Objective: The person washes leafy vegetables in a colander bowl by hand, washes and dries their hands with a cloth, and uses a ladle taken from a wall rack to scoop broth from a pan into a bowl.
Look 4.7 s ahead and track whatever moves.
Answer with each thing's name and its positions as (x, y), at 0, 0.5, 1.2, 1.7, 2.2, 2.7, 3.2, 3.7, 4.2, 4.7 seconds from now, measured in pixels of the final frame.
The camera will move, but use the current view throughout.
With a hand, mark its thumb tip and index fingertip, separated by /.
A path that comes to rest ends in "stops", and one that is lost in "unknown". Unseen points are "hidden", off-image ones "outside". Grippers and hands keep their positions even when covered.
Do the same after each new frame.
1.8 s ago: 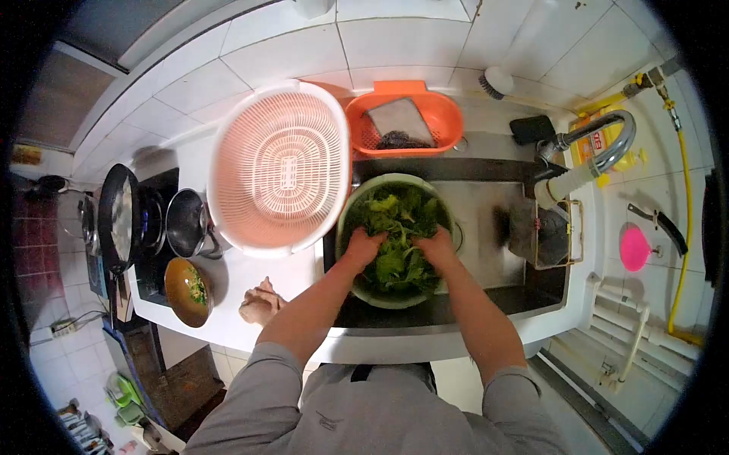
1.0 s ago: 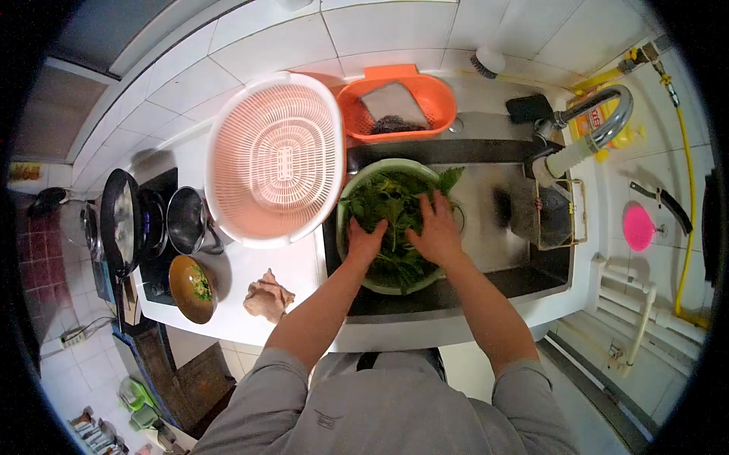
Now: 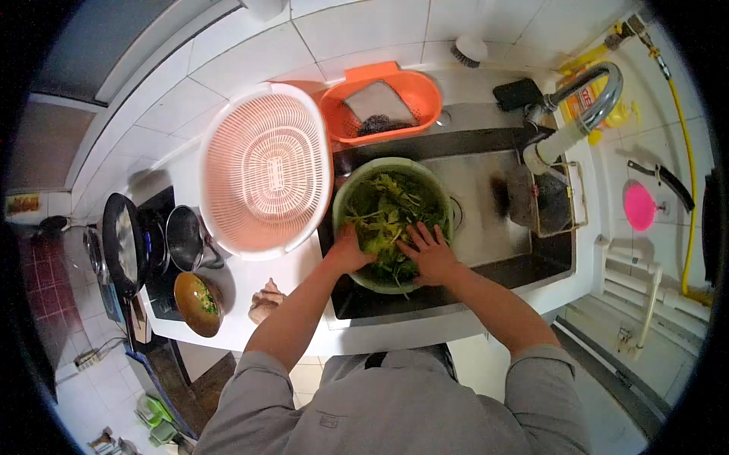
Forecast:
leafy green vegetables: (393, 224) (391, 219) (393, 213) (393, 219) (392, 220) (394, 224) (399, 229) (425, 226) (455, 226) (489, 227)
green plastic colander: (393, 225) (393, 225) (393, 225) (393, 225) (393, 225) (393, 225) (399, 230) (425, 227) (458, 226) (492, 225)
left hand: (375, 257)/(356, 217) (381, 241)/(378, 209) (392, 259)/(385, 217) (392, 227)/(377, 201) (382, 226)/(371, 199) (356, 228)/(336, 212) (351, 235)/(344, 223) (362, 224)/(362, 216) (381, 196)/(382, 192) (360, 238)/(352, 231)
right hand: (417, 277)/(400, 238) (417, 232)/(407, 207) (406, 249)/(406, 216) (405, 233)/(412, 202) (399, 214)/(399, 190) (448, 235)/(455, 215) (456, 230)/(463, 218) (486, 215)/(493, 200) (516, 232)/(519, 223) (545, 252)/(547, 239)

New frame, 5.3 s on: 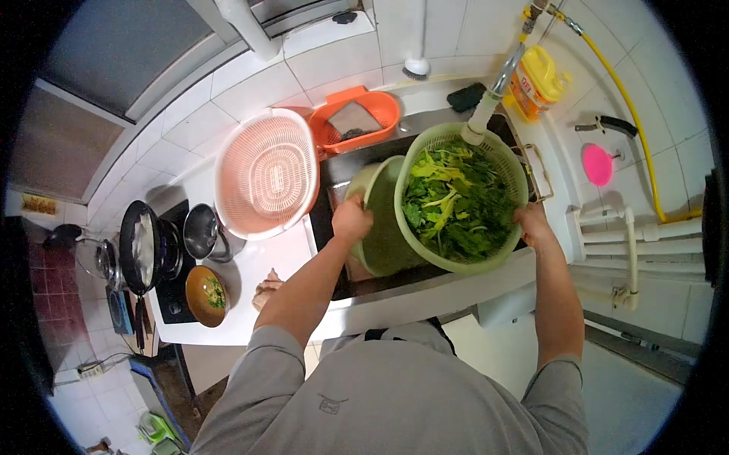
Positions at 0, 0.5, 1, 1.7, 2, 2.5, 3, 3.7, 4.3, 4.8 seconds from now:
leafy green vegetables: (460, 201) (457, 203) (463, 206) (458, 210) (451, 210) (406, 216) (398, 215) (393, 208) (261, 166) (269, 173)
green plastic colander: (461, 199) (461, 201) (467, 204) (461, 206) (454, 206) (406, 214) (399, 214) (392, 207) (258, 163) (266, 170)
green plastic basin: (385, 217) (362, 192) (367, 189) (366, 196) (374, 208) (401, 218) (402, 219) (399, 210) (262, 167) (271, 172)
left hand: (367, 212)/(362, 201) (359, 205)/(366, 189) (361, 203)/(369, 187) (358, 206)/(364, 187) (354, 201)/(350, 189) (326, 198)/(346, 210) (349, 229)/(352, 225) (319, 218)/(313, 215) (203, 187)/(201, 184) (211, 192)/(211, 187)
right hand: (514, 216)/(514, 208) (511, 220)/(510, 211) (518, 225)/(516, 220) (512, 225)/(511, 221) (505, 224)/(505, 220) (461, 214)/(459, 208) (455, 207)/(466, 195) (478, 190)/(477, 186) (303, 134)/(314, 131) (307, 148)/(313, 138)

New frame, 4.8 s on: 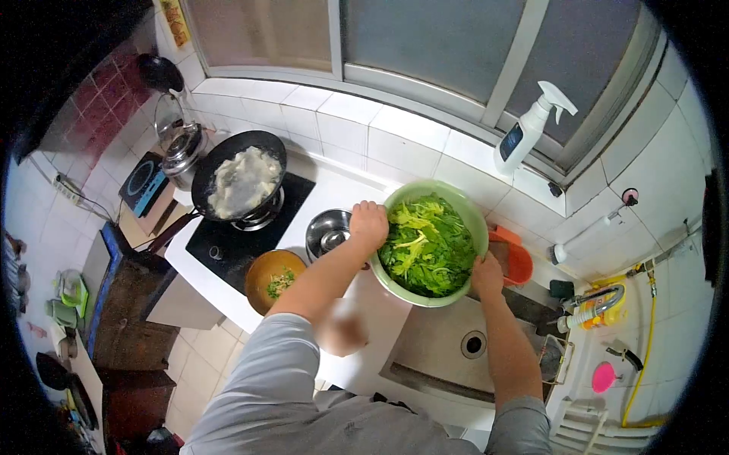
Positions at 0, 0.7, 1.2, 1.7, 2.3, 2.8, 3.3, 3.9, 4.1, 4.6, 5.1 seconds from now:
small steel pot: (331, 237) (331, 237) (341, 250) (334, 236) (323, 234) (327, 232) (329, 238) (329, 238) (329, 238) (329, 236) (309, 201)
steel ladle: (338, 240) (338, 240) (338, 240) (364, 239) (353, 216) (348, 225) (343, 244) (341, 239) (331, 238) (333, 246) (307, 204)
brown bowl with chopped scallions: (276, 280) (276, 280) (276, 280) (276, 280) (276, 280) (276, 280) (276, 280) (290, 291) stops
left hand: (379, 218)/(377, 212) (394, 216)/(389, 201) (347, 265)/(357, 217) (356, 249)/(347, 202) (353, 241)/(338, 210) (344, 253)/(344, 248) (282, 268)/(274, 250) (256, 285)/(258, 279) (258, 258)/(260, 253) (309, 233)/(310, 233) (290, 205)/(296, 214)
right hand: (476, 259)/(481, 254) (469, 269)/(481, 254) (465, 276)/(480, 256) (458, 271)/(482, 255) (455, 269)/(476, 250) (452, 271)/(471, 252) (427, 269)/(439, 250) (375, 219)/(381, 218) (353, 221)/(355, 224) (348, 240)/(351, 241) (327, 183)/(335, 185)

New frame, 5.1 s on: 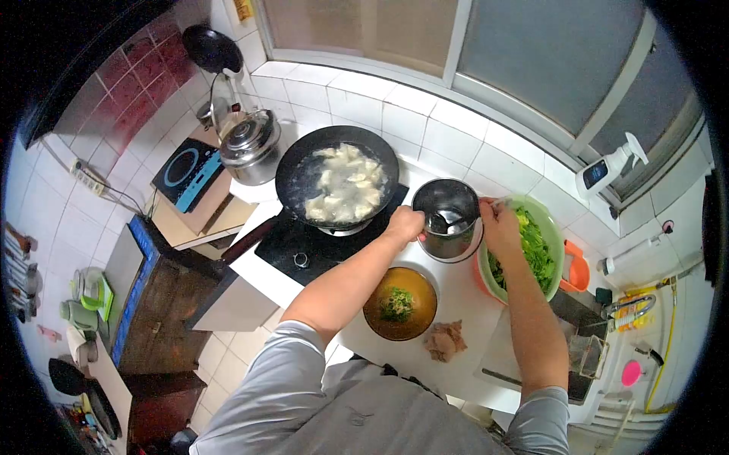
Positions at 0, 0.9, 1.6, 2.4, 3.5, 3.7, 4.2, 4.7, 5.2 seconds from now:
small steel pot: (445, 215) (412, 176) (409, 172) (443, 214) (448, 234) stops
steel ladle: (458, 221) (383, 148) (377, 145) (461, 227) (460, 249) (464, 247) (481, 235) (404, 175) (402, 173)
left hand: (420, 216)/(423, 226) (395, 196)/(405, 196) (391, 195)/(405, 193) (422, 216)/(422, 227) (429, 227)/(425, 235) (424, 225)/(424, 235) (401, 231)/(399, 236) (390, 242)/(389, 242) (382, 256)/(381, 252)
right hand: (484, 203)/(483, 204) (391, 138)/(394, 136) (380, 136)/(387, 136) (478, 224)/(478, 223) (476, 254)/(476, 250) (486, 255)/(485, 250) (521, 239)/(518, 238) (435, 182)/(432, 174) (433, 182)/(431, 176)

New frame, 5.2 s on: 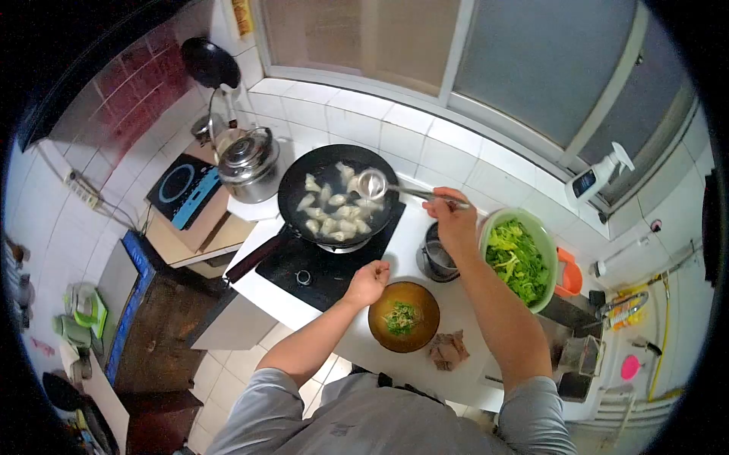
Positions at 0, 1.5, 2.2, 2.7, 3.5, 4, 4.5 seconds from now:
steel ladle: (408, 191) (563, 368) (553, 360) (549, 361) (208, 413) (117, 366) (66, 326)
beige cloth: (448, 349) (461, 336) (516, 332) (472, 343) hidden hidden hidden
left hand: (387, 271)/(385, 267) (466, 343)/(465, 334) (521, 335)/(523, 327) (481, 357)/(468, 345) (217, 420)/(215, 414) (117, 374)/(121, 374) (63, 337)/(64, 333)
right hand: (438, 199)/(435, 193) (582, 377)/(576, 372) (568, 372)/(563, 368) (564, 379)/(557, 377) (207, 419)/(203, 414) (126, 378)/(128, 375) (68, 334)/(73, 336)

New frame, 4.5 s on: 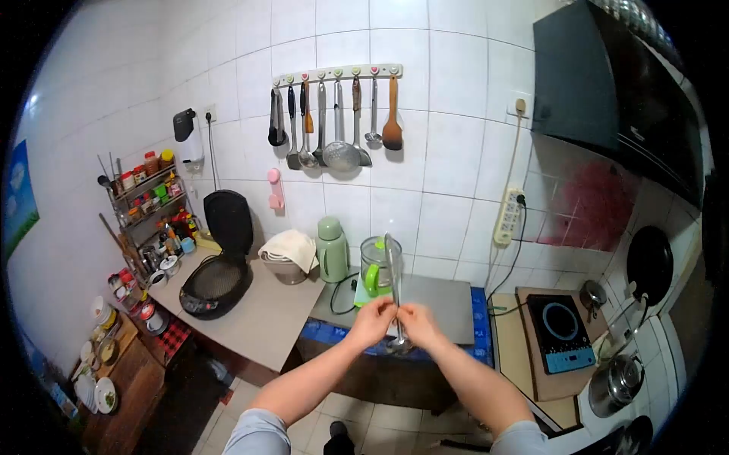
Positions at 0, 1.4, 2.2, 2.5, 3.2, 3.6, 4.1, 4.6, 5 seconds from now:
steel ladle: (395, 293) (376, 113) (374, 116) (374, 116) hidden hidden hidden hidden hidden
left hand: (396, 309)/(395, 304) (366, 129)/(370, 120) (370, 196)/(373, 183) (398, 332)/(406, 329) outside outside unknown
right hand: (397, 311)/(396, 317) (375, 119)/(373, 124) (392, 211)/(390, 210) (419, 362)/(416, 363) outside unknown

